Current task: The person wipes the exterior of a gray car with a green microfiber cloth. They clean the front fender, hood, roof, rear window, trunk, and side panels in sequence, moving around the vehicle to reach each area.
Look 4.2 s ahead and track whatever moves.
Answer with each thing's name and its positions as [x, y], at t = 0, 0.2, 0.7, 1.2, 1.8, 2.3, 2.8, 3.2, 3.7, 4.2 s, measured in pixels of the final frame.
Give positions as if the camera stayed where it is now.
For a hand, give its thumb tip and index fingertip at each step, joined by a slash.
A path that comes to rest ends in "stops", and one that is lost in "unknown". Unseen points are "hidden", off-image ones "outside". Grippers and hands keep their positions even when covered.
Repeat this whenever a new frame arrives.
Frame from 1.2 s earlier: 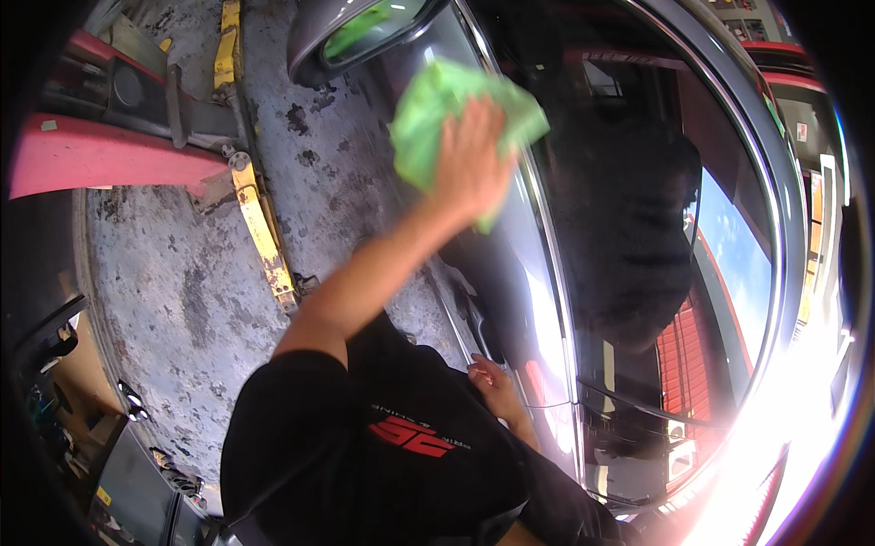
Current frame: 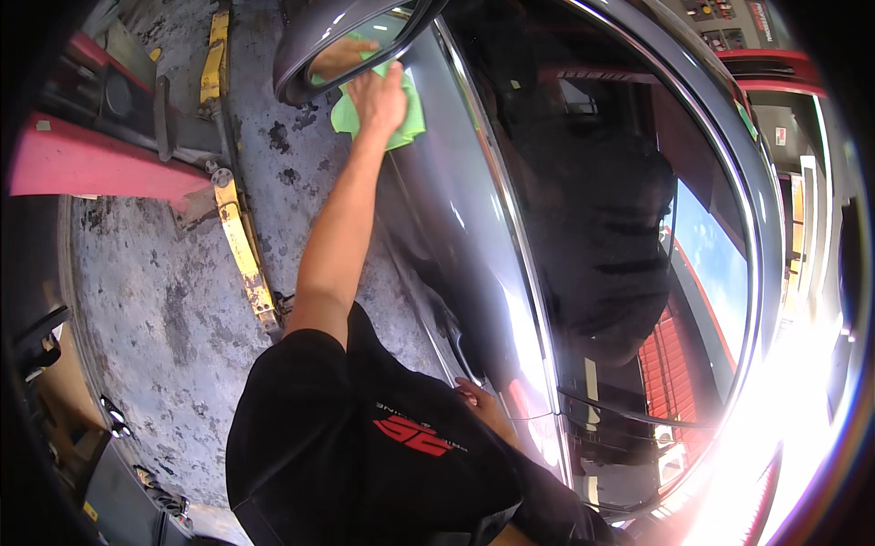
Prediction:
green microfiber cloth: [381, 112] [405, 107] [384, 104] [340, 91] [342, 13] [400, 2] outside [407, 28] [394, 18] outside
left hand: [394, 70]/[370, 61] [458, 108]/[444, 65] [408, 91]/[393, 60] [347, 52]/[339, 41] [319, 45]/[357, 30] outside/[421, 22] outside [431, 32]/[406, 44] [428, 35]/[411, 50] outside
right hand: [455, 395]/[457, 378] [458, 383]/[458, 365] [448, 381]/[449, 362] [428, 390]/[428, 374] [338, 308]/[343, 297] [312, 305]/[321, 300] [282, 291]/[288, 284] [273, 282]/[282, 273] [272, 277]/[278, 272] [303, 271]/[299, 275]

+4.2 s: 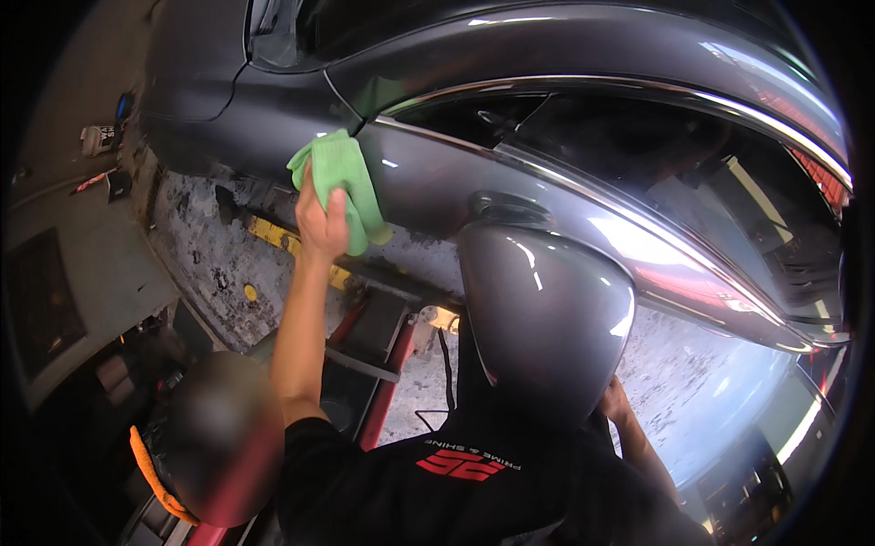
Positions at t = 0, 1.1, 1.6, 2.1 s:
green microfiber cloth: [338, 186] [310, 169] [336, 282] [291, 175]
left hand: [346, 181]/[348, 149] [340, 148]/[306, 128] [319, 280]/[333, 265] [335, 154]/[299, 146]
right hand: [595, 380]/[585, 371] [602, 367]/[594, 365] [612, 358]/[605, 348] [633, 364]/[626, 361]

